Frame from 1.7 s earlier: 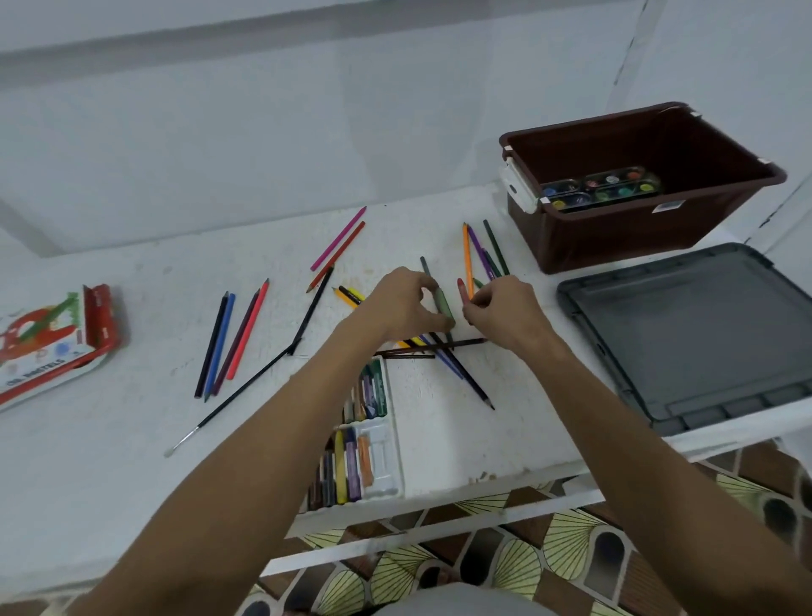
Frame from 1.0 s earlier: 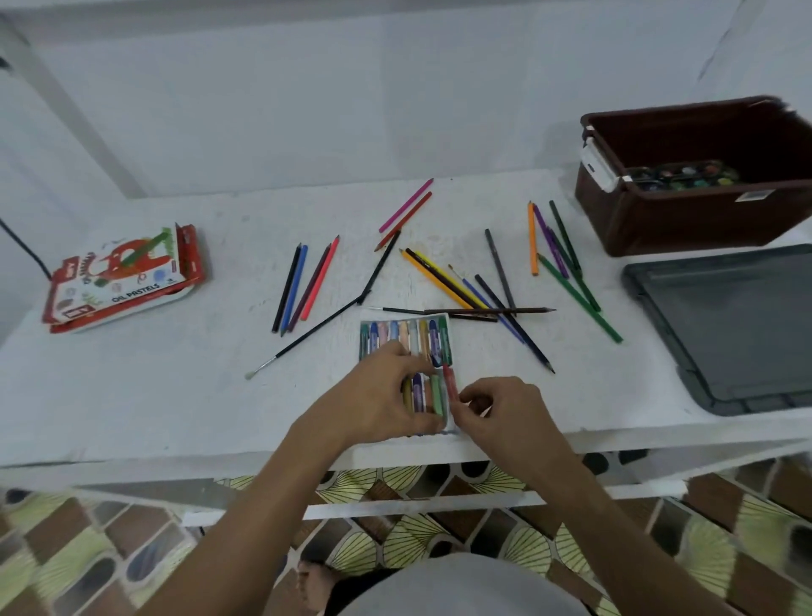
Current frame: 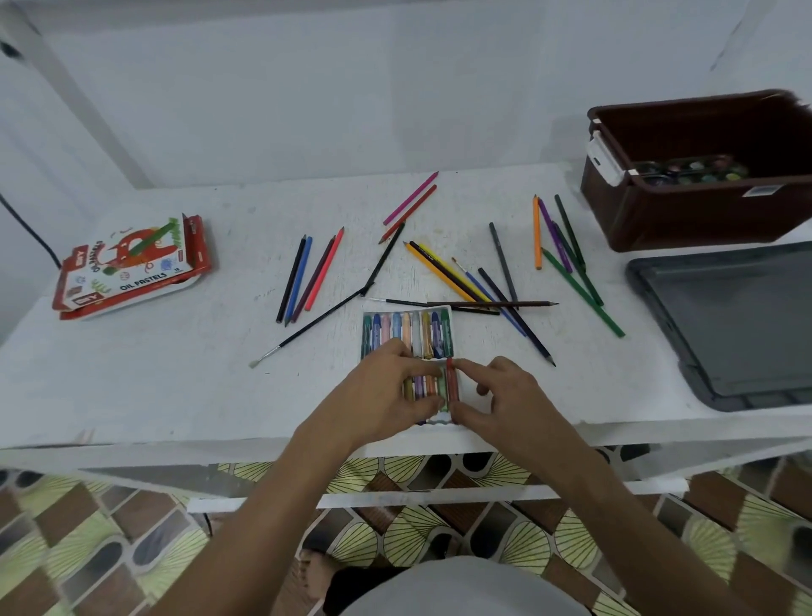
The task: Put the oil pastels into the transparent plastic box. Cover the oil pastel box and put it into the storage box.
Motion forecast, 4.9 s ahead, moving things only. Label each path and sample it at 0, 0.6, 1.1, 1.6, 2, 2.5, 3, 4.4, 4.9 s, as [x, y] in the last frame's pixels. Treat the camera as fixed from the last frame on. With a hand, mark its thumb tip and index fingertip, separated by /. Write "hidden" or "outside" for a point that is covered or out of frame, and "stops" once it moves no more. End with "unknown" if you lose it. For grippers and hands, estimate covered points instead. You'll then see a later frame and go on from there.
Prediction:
clear plastic tray of oil pastels: [409, 365] [409, 365] [409, 365] [409, 365] [409, 365] [409, 365] [409, 365] [378, 351] [381, 370]
white and red oil pastel box: [127, 263] [127, 263] [127, 263] [133, 262] [135, 238] [366, 242] [504, 323] [528, 381] [508, 384]
left hand: [444, 397]/[445, 360] [450, 401]/[445, 360] [271, 324]/[268, 307] [57, 283]/[52, 293] [67, 260]/[77, 268] [310, 258]/[309, 256] [398, 308]/[406, 283] [393, 395]/[395, 298] [401, 420]/[411, 314]
right hand: [449, 395]/[446, 347] [446, 394]/[438, 369] [301, 321]/[300, 313] [157, 260]/[171, 252] [161, 244]/[179, 225] [379, 295]/[437, 215] [502, 383]/[524, 263] [544, 441]/[529, 322] [507, 439]/[489, 326]

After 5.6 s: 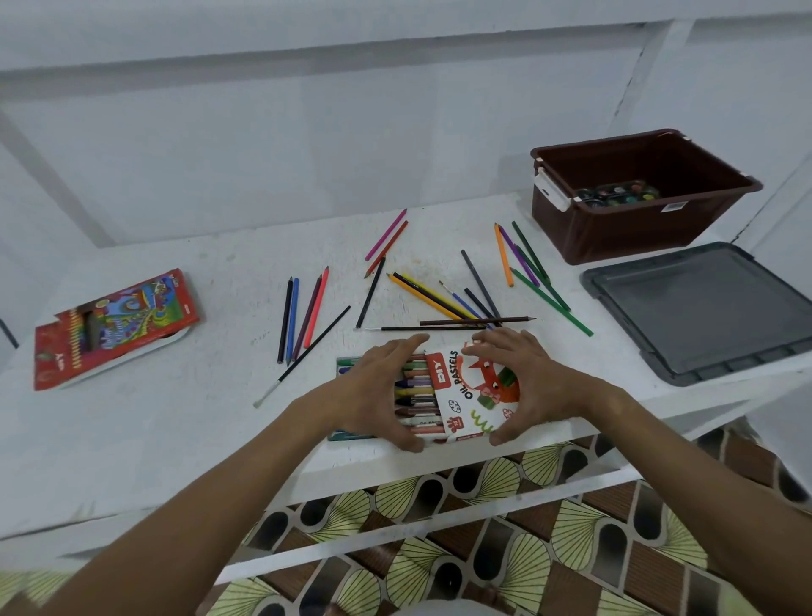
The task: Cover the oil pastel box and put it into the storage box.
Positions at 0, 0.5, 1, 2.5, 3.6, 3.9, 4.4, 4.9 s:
white and red oil pastel box: [486, 390] [475, 383] [479, 380] [415, 321] [553, 214] [552, 218] [593, 159] [644, 93]
left hand: [424, 446]/[426, 335] [443, 443]/[430, 328] [372, 398]/[371, 387] [356, 307]/[362, 289] [510, 216]/[508, 184] [504, 215]/[505, 188] [545, 149]/[537, 120] [603, 117]/[576, 98]
right hand: [489, 439]/[462, 348] [472, 435]/[456, 341] [493, 428]/[524, 335] [458, 313]/[467, 302] [566, 222]/[585, 177] [569, 223]/[572, 196] [620, 161]/[632, 131] [688, 116]/[682, 111]

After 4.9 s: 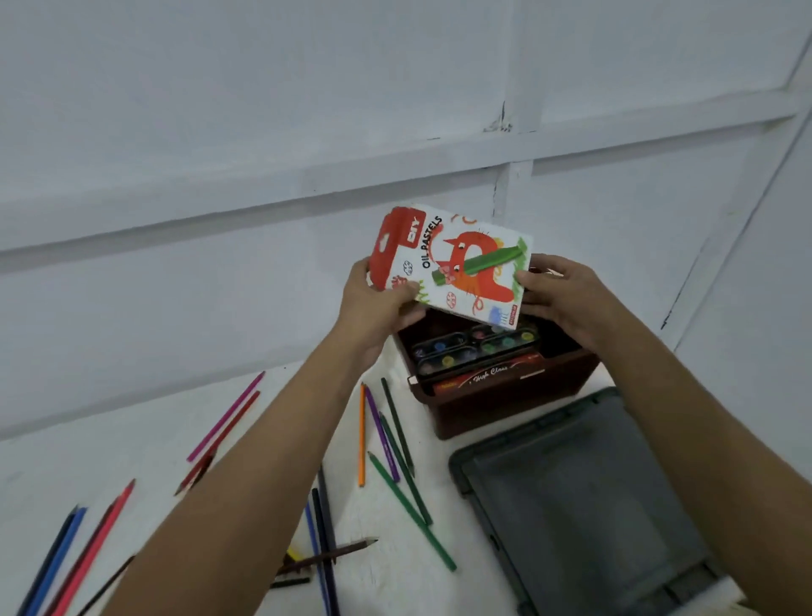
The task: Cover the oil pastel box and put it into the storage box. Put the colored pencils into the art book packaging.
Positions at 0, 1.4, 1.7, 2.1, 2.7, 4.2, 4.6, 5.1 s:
white and red oil pastel box: [453, 265] [491, 353] [485, 350] stops
black colored pencil: [47, 561] [47, 561] [47, 561] [47, 561] [47, 561] [47, 561] [47, 561] [47, 584]
left hand: [418, 289]/[393, 266] [444, 378]/[443, 346] [437, 346]/[429, 323] [221, 413]/[213, 389] outside outside outside [12, 596]/[30, 572]
right hand: [516, 277]/[515, 267] [530, 356]/[520, 309] [503, 338]/[501, 297] [249, 386]/[246, 362] outside outside outside outside

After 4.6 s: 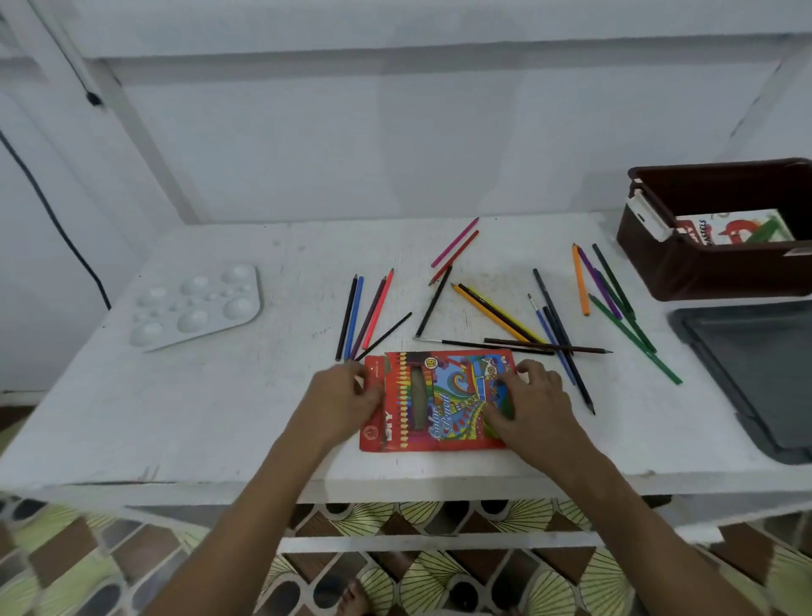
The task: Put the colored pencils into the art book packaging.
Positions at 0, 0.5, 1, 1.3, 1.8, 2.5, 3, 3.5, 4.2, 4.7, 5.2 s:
red colored pencil box: [438, 401] [433, 401] [435, 401] [438, 401] [437, 399] [450, 395] [445, 405] [451, 406] stops
black colored pencil: [346, 318] [347, 317] [326, 325] [327, 342] [342, 319] [343, 369] [379, 392] hidden hidden hidden hidden
blue colored pencil: [354, 318] [354, 318] [354, 318] [354, 318] [350, 317] [354, 367] [383, 382] [392, 391] hidden hidden hidden
left hand: [383, 378]/[375, 372] [347, 310]/[346, 303] [316, 321]/[331, 319] [308, 331]/[319, 327] [353, 308]/[341, 320] [319, 364]/[324, 369] [390, 400]/[388, 367] [401, 394]/[401, 384] [403, 382]/[395, 377] [405, 376]/[392, 381] [386, 348]/[385, 349]
right hand: [483, 396]/[497, 366] [438, 386]/[442, 360] [434, 398]/[441, 358] [449, 465]/[430, 356] [446, 458]/[433, 356] [454, 451]/[442, 347] [449, 440]/[453, 353] [470, 407]/[474, 357] [477, 405]/[480, 356] [479, 391]/[482, 353] [478, 388]/[478, 356]

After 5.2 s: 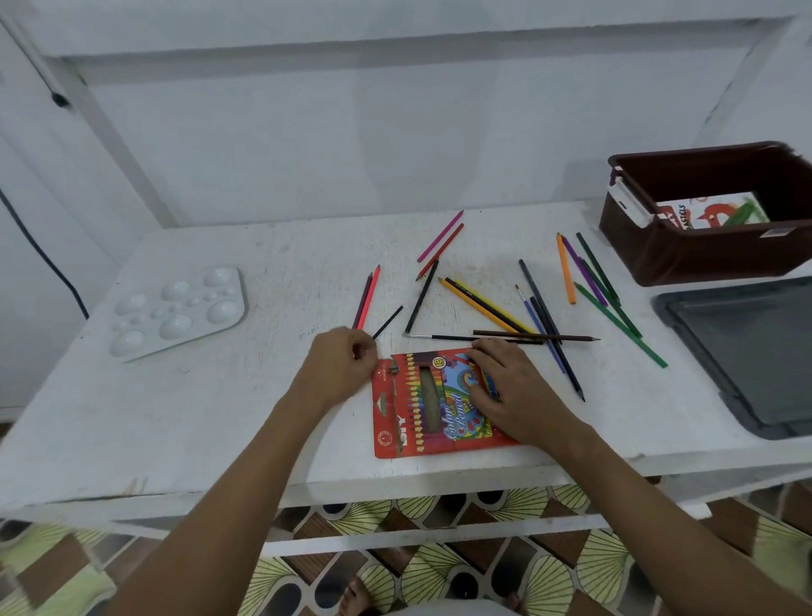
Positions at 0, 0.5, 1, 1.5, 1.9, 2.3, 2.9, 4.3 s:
coral and maroon pencil pair: [367, 300] [365, 311] [338, 327] [368, 376] [373, 368] [379, 377] [382, 389] hidden
left hand: [376, 345]/[375, 346] [364, 317]/[356, 319] [338, 328]/[338, 330] [375, 380]/[363, 372] [355, 364]/[348, 363] [379, 377]/[384, 363] [392, 391]/[384, 362] [409, 373]/[396, 372]

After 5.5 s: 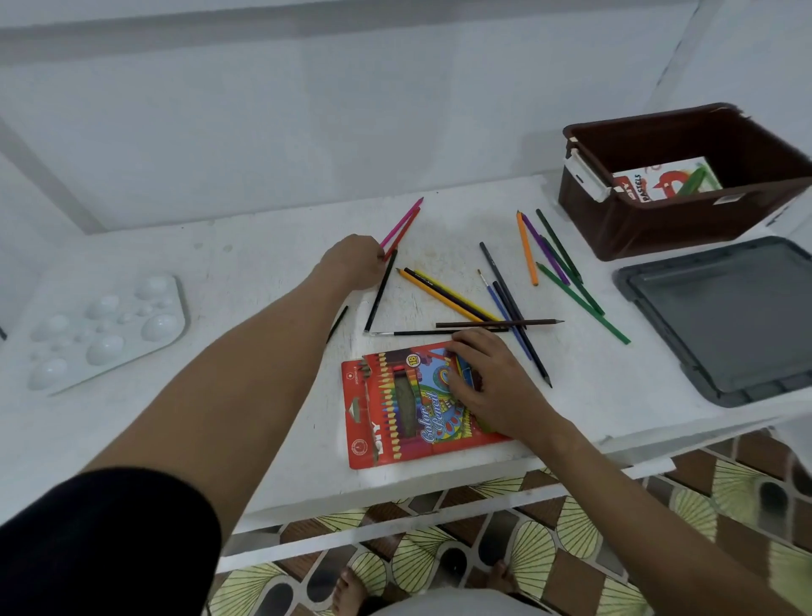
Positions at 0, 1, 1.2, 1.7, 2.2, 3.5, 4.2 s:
magenta colored pencil: [400, 224] [320, 280] [314, 284] [363, 260] [376, 262] [381, 418] [358, 422]
red colored pencil: [401, 234] [372, 277] [372, 277] [372, 277] [382, 259] [402, 403] [402, 401]
left hand: [376, 259]/[377, 261] [298, 294]/[334, 273] [307, 284]/[319, 282] [355, 266]/[349, 269] [348, 275]/[348, 278] [362, 406]/[367, 399] [372, 415]/[379, 396]

